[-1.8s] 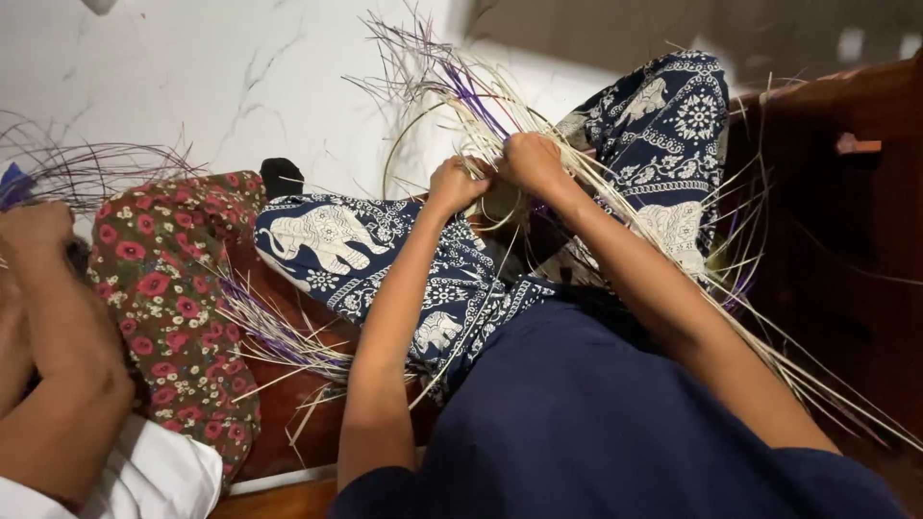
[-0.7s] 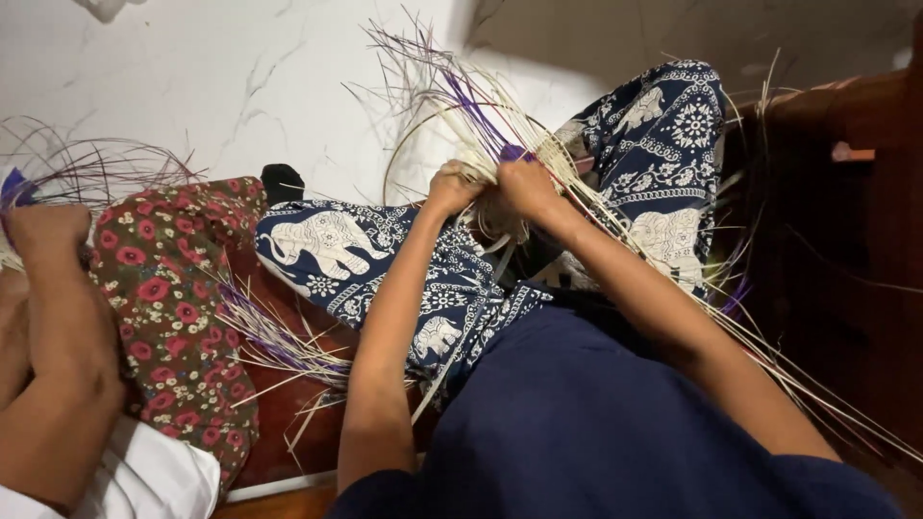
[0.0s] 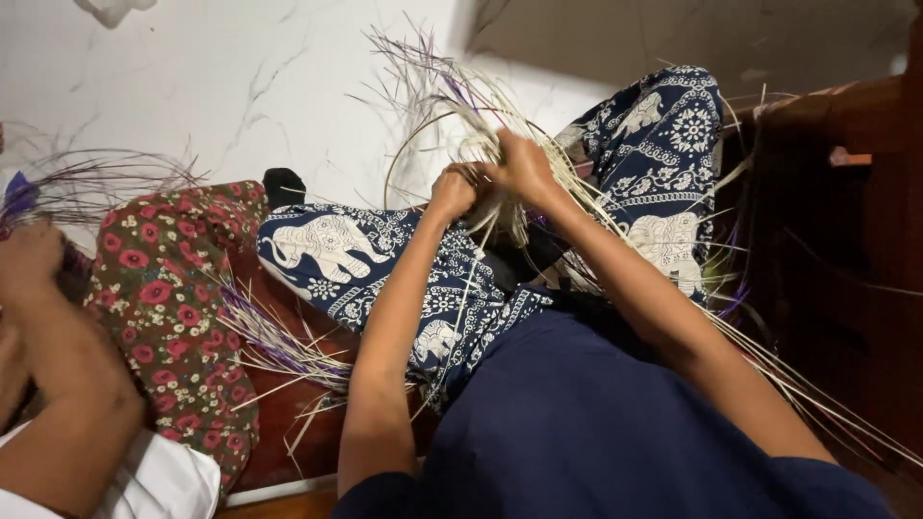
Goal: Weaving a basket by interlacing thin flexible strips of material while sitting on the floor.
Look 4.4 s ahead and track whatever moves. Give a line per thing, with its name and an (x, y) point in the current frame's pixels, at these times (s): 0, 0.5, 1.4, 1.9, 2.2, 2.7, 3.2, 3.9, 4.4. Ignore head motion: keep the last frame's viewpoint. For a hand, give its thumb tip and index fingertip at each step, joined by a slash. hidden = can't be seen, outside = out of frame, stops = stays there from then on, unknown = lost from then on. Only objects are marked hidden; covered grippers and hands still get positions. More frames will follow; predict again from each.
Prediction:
left hand: (491, 187)/(483, 186) (476, 171)/(480, 172) (495, 191)/(484, 184) (487, 186)/(484, 173) (496, 183)/(486, 182) (493, 187)/(486, 183) (500, 189)/(483, 179) (495, 183)/(477, 168) (502, 188)/(484, 175)
right hand: (477, 176)/(492, 157) (496, 201)/(499, 197) (488, 185)/(505, 181) (505, 190)/(513, 191) (479, 184)/(488, 179) (479, 195)/(493, 182) (484, 176)/(498, 180) (499, 193)/(509, 190) (508, 190)/(518, 188)

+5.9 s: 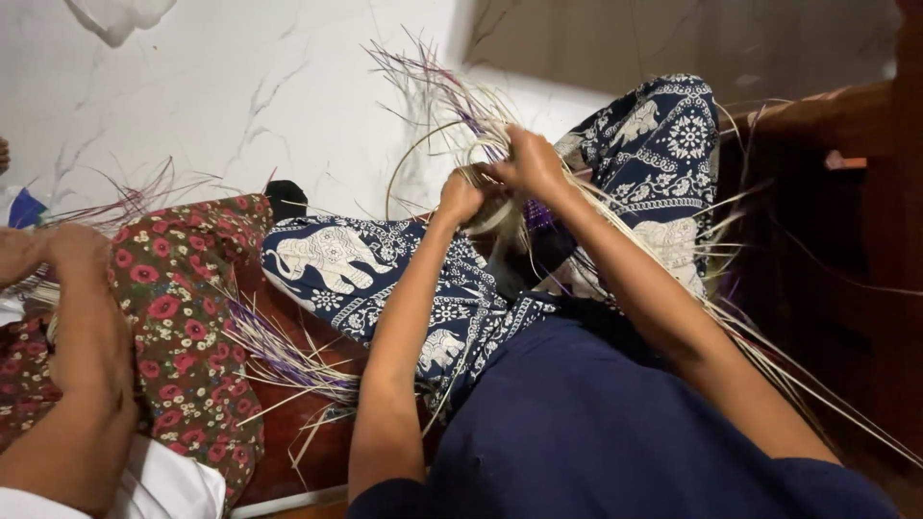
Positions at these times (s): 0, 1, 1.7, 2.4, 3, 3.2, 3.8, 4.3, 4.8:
left hand: (504, 194)/(491, 189) (506, 192)/(493, 191) (509, 179)/(495, 179) (509, 182)/(495, 180) (508, 196)/(496, 186) (505, 182)/(496, 182) (520, 180)/(507, 179) (516, 180)/(508, 172) (526, 176)/(502, 176)
right hand: (480, 178)/(494, 157) (513, 179)/(526, 179) (481, 188)/(487, 178) (503, 183)/(500, 166) (502, 179)/(514, 176) (491, 166)/(498, 155) (518, 184)/(533, 183) (506, 163)/(511, 150) (521, 187)/(534, 181)

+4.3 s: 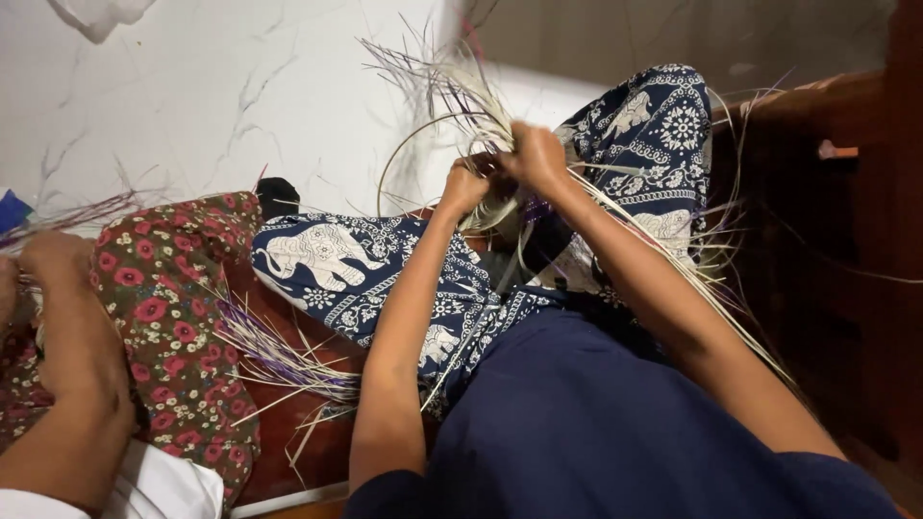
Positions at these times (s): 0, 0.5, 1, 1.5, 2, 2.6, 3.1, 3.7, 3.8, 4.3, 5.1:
left hand: (508, 177)/(500, 170) (517, 173)/(494, 173) (512, 171)/(502, 170) (515, 175)/(500, 169) (512, 176)/(505, 172) (526, 168)/(499, 167) (523, 166)/(514, 165) (520, 164)/(502, 163) (519, 157)/(499, 160) (526, 171)/(501, 165) (526, 169)/(508, 172)
right hand: (498, 161)/(502, 148) (513, 184)/(526, 178) (492, 163)/(495, 147) (520, 185)/(528, 178) (519, 177)/(535, 169) (495, 155)/(497, 141) (521, 179)/(535, 173) (512, 162)/(519, 144) (506, 165)/(510, 153) (525, 150)/(537, 148) (525, 164)/(544, 162)

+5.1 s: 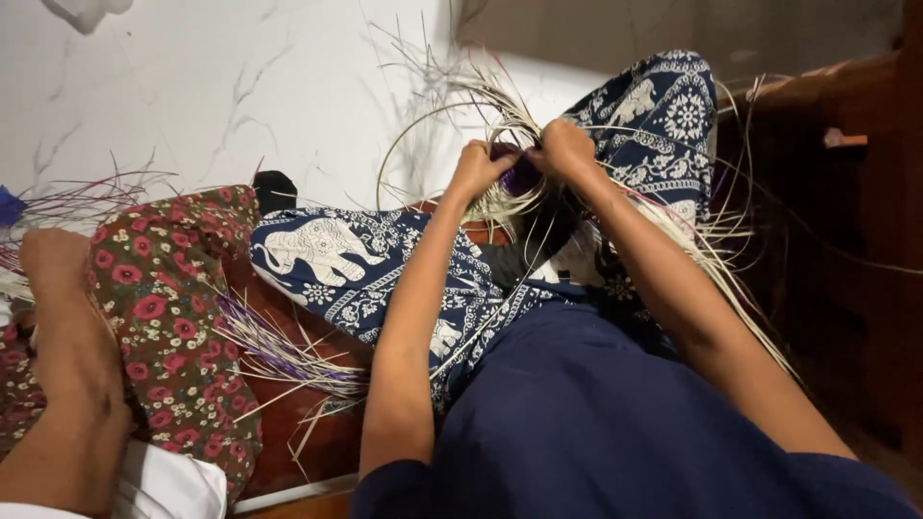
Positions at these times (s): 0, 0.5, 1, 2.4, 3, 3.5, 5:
left hand: (524, 161)/(506, 164) (524, 153)/(506, 155) (519, 156)/(511, 160) (533, 143)/(511, 143) (529, 149)/(512, 148) stops
right hand: (523, 157)/(542, 154) (511, 140)/(512, 134) (517, 167)/(537, 160) (511, 137)/(516, 125) (512, 145)/(521, 134) (517, 140)/(526, 126) (522, 145)/(535, 139)

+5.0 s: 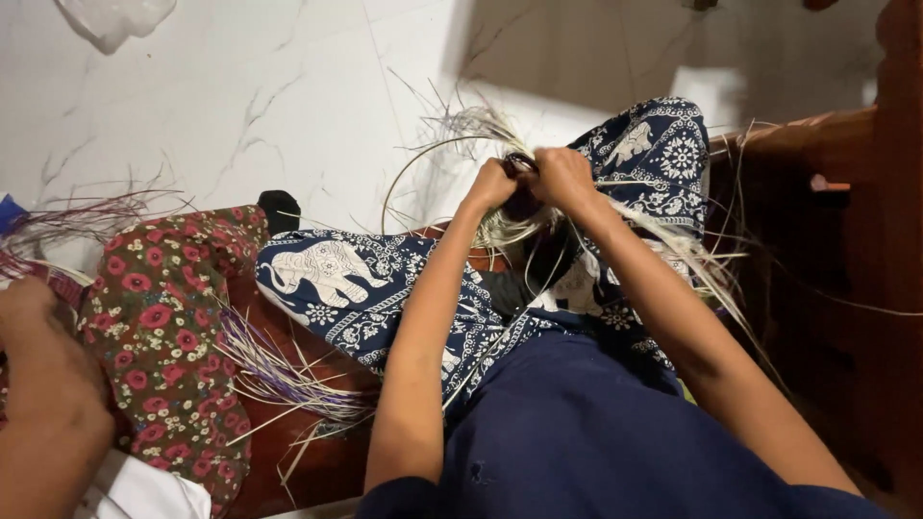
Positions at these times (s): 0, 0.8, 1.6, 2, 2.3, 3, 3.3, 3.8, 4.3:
right hand: (526, 180)/(538, 174) (529, 178)/(548, 175) (520, 169)/(526, 163) (527, 180)/(534, 173) (536, 184)/(554, 178) (530, 161)/(535, 159) (517, 180)/(528, 185) (539, 178)/(551, 179) (540, 160)/(541, 156)

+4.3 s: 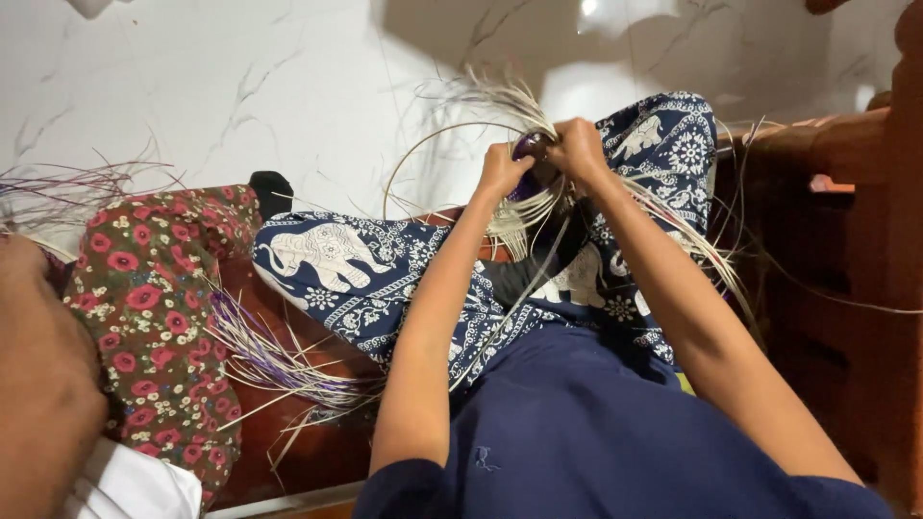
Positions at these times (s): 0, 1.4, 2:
left hand: (533, 159)/(527, 157) (534, 160)/(521, 162) (510, 138)/(528, 113)
right hand: (544, 153)/(545, 149) (533, 170)/(547, 175) (574, 177)/(571, 136)

